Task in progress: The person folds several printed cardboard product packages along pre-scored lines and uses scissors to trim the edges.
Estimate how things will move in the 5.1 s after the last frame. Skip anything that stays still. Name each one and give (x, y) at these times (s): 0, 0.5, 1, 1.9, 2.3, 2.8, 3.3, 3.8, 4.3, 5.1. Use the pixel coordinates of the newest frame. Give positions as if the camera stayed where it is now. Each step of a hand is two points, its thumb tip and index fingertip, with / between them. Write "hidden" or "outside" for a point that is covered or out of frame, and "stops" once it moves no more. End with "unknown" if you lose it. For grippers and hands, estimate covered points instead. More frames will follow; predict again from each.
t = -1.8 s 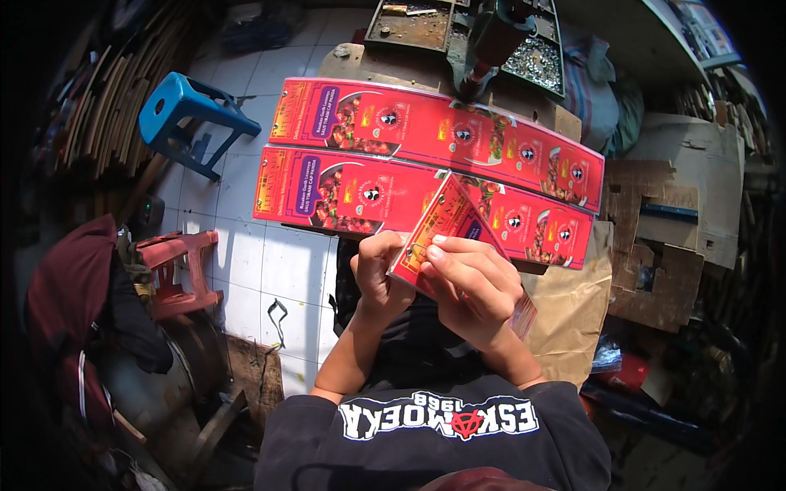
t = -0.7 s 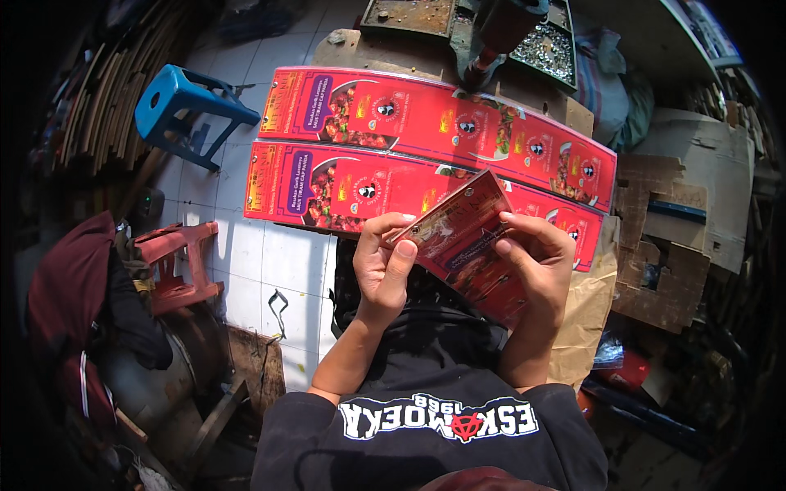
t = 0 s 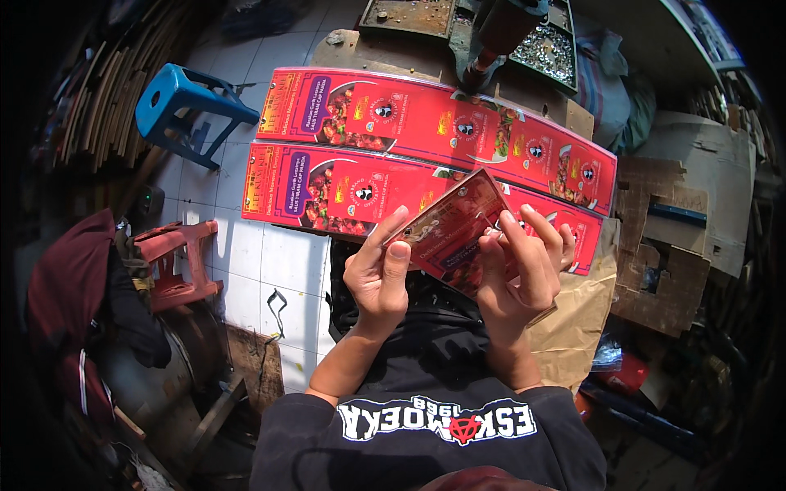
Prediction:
red printed cardboard strip: (476, 252) (487, 239) (465, 222) (476, 260) (527, 268) (530, 266) (530, 270) (533, 262) (501, 262) (468, 261)
small metal wire tool: (494, 230) hidden hidden (463, 263) (513, 244) (565, 222) (565, 223) (564, 217) (509, 228) (491, 234)
left hand: (400, 240)/(399, 208) (416, 252)/(414, 213) (415, 259)/(409, 217) (443, 265)/(446, 259) (517, 238)/(536, 219) (524, 238)/(536, 225) (522, 238)/(539, 221) (534, 229)/(535, 221) (478, 229)/(478, 230) (431, 299)/(430, 246)
right hand: (485, 240)/(499, 217) (443, 258)/(451, 239) (440, 266)/(428, 246) (462, 282)/(478, 270) (544, 244)/(576, 220) (549, 237)/(579, 205) (551, 235)/(579, 206) (553, 232)/(578, 202) (509, 245)/(528, 215) (491, 246)/(520, 222)

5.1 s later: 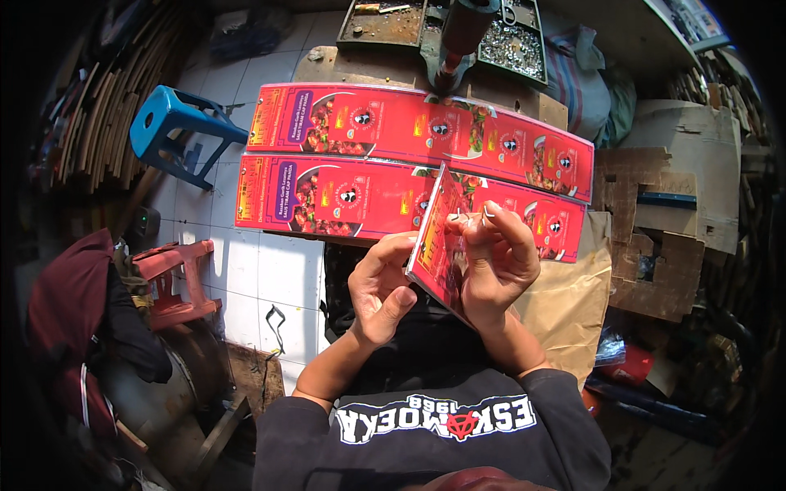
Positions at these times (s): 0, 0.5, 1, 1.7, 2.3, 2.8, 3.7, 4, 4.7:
red printed cardboard strip: (448, 252) (448, 276) (440, 276) (429, 264) (415, 182) (432, 132) stops
small metal wire tool: (464, 220) (490, 228) hidden hidden hidden hidden hidden hidden hidden
left hand: (413, 286)/(408, 237) (372, 273)/(363, 239) (347, 262)/(337, 234) (243, 271)/(247, 266) (212, 204)/(214, 186) (253, 121)/(249, 112) (240, 177)/(225, 168) (243, 191)/(233, 184) (232, 198)/(227, 185)
right hand: (466, 232)/(490, 205) (482, 240)/(497, 215) (487, 256)/(489, 237) (589, 261)/(605, 252) (606, 225)/(614, 217) (598, 200)/(604, 192) (595, 221)/(601, 214) (581, 234)/(586, 227) (578, 232)/(583, 223)

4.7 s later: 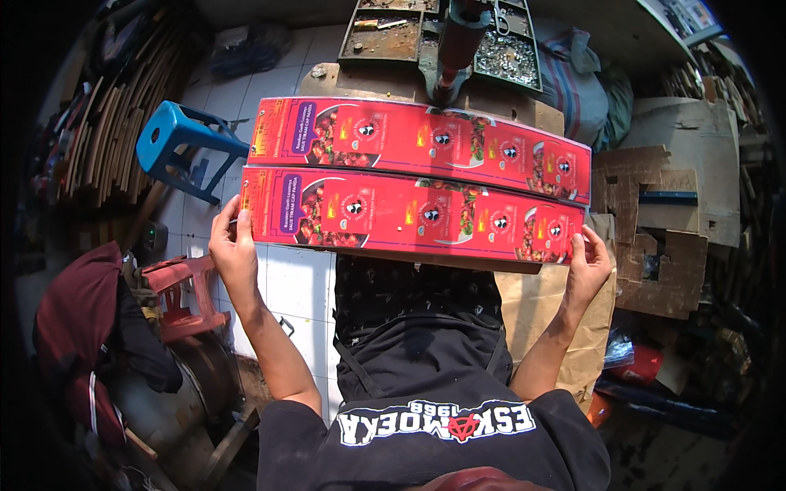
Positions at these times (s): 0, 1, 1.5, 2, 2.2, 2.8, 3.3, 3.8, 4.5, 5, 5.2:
red printed cardboard strip: (418, 215) (418, 228) (487, 244) (486, 280) (474, 282) (443, 284) (430, 282) (421, 278) stops
small metal wire tool: hidden hidden (491, 311) (500, 271) (502, 257) (486, 237) (427, 236) hidden hidden hidden hidden
left hand: (243, 211)/(238, 198) (230, 239)/(221, 207) (368, 271)/(342, 233) (378, 271)/(374, 232) (376, 268)/(372, 228) (388, 270)/(377, 221) (395, 279)/(385, 221) (397, 279)/(382, 220) (398, 280)/(381, 221) (399, 284)/(380, 224) (399, 284)/(382, 228)
right hand: (578, 234)/(584, 225) (608, 247)/(614, 240) (475, 316)/(491, 313) (562, 249)/(572, 242) (507, 266)/(512, 257) (474, 256)/(490, 229) (433, 241)/(430, 222) (425, 251)/(422, 230) (424, 251)/(420, 229) (421, 258)/(411, 235) (421, 259)/(411, 237)

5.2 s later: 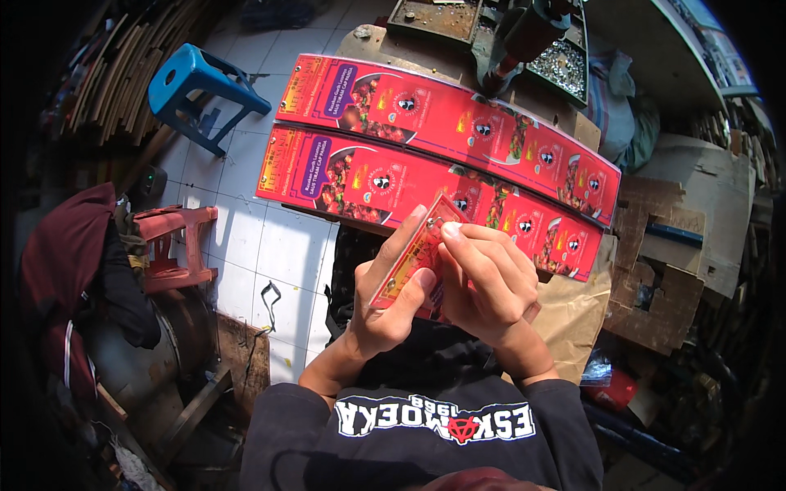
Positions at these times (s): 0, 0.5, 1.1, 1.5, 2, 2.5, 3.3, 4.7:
red printed cardboard strip: (440, 273) (438, 271) (438, 270) (449, 271) (455, 275) (455, 277) (447, 290) (487, 255)
small metal wire tool: hidden hidden hidden (466, 231) (471, 260) (469, 259) (457, 271) (511, 234)
left hand: (422, 275)/(414, 211) (420, 273)/(412, 209) (418, 270)/(408, 204) (420, 263)/(413, 199) (406, 262)/(420, 210) (321, 265)/(398, 188) (400, 232)/(406, 222) (382, 255)/(370, 189)
right hand: (451, 252)/(453, 227) (446, 247)/(450, 230) (443, 243)/(448, 223) (460, 243)/(477, 220) (482, 273)/(478, 245) (483, 267)/(479, 241) (470, 280)/(466, 255) (520, 240)/(522, 213)

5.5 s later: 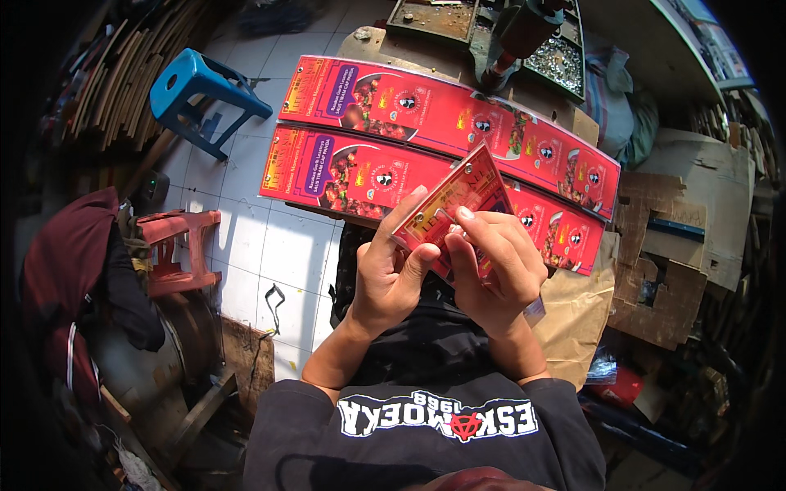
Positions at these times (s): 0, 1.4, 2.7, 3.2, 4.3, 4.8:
red printed cardboard strip: (469, 233) (468, 242) (455, 246) (450, 239) (483, 245) (497, 246)
small metal wire tool: (452, 226) (496, 208) (456, 244) (450, 248) hidden (521, 212)
left hand: (435, 250)/(416, 188) (407, 235)/(397, 185) (374, 205)/(367, 205) (372, 200)/(367, 198) (311, 208)/(296, 199) (367, 228)/(363, 199)
right hand: (451, 237)/(463, 212) (495, 220)/(512, 197) (471, 255)/(470, 229) (468, 259)/(466, 232) (503, 235)/(508, 210) (532, 218)/(527, 193)

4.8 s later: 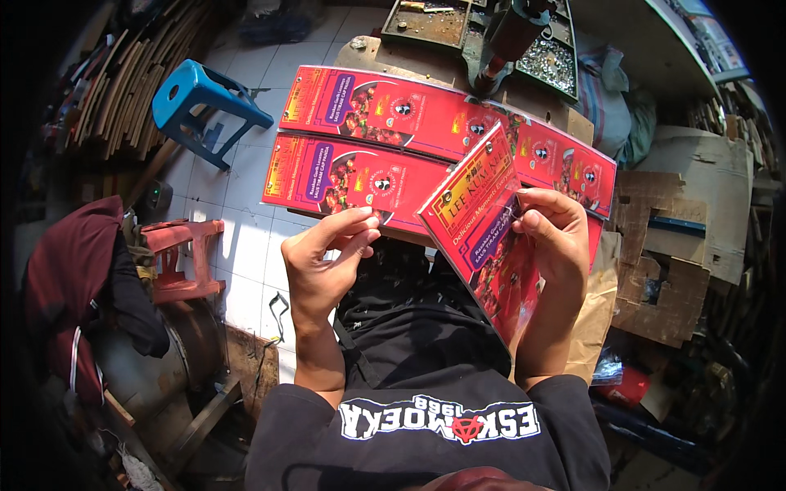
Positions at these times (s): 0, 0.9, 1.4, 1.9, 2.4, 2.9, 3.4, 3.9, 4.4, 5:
red printed cardboard strip: (494, 245) (457, 241) (447, 228) (446, 224) (447, 226) (442, 223) (443, 223) (444, 223) (445, 238) (471, 247)
small metal wire tool: (516, 211) (464, 203) (444, 210) hidden hidden hidden (431, 227) (445, 219) (458, 212) (491, 230)
left hand: (366, 232)/(361, 203) (423, 223)/(400, 171) (427, 235)/(402, 178) (428, 244)/(407, 188) (432, 258)/(405, 196) (417, 251)/(395, 194) (421, 261)/(394, 197) (413, 249)/(388, 194) (405, 239)/(381, 189) (367, 232)/(382, 186)
right hand: (527, 216)/(521, 192) (461, 217)/(473, 179) (440, 219)/(451, 190) (440, 227)/(442, 203) (437, 244)/(435, 221) (429, 235)/(433, 216) (430, 248)/(419, 226) (431, 240)/(422, 221) (452, 223)/(465, 196) (497, 242)/(495, 212)

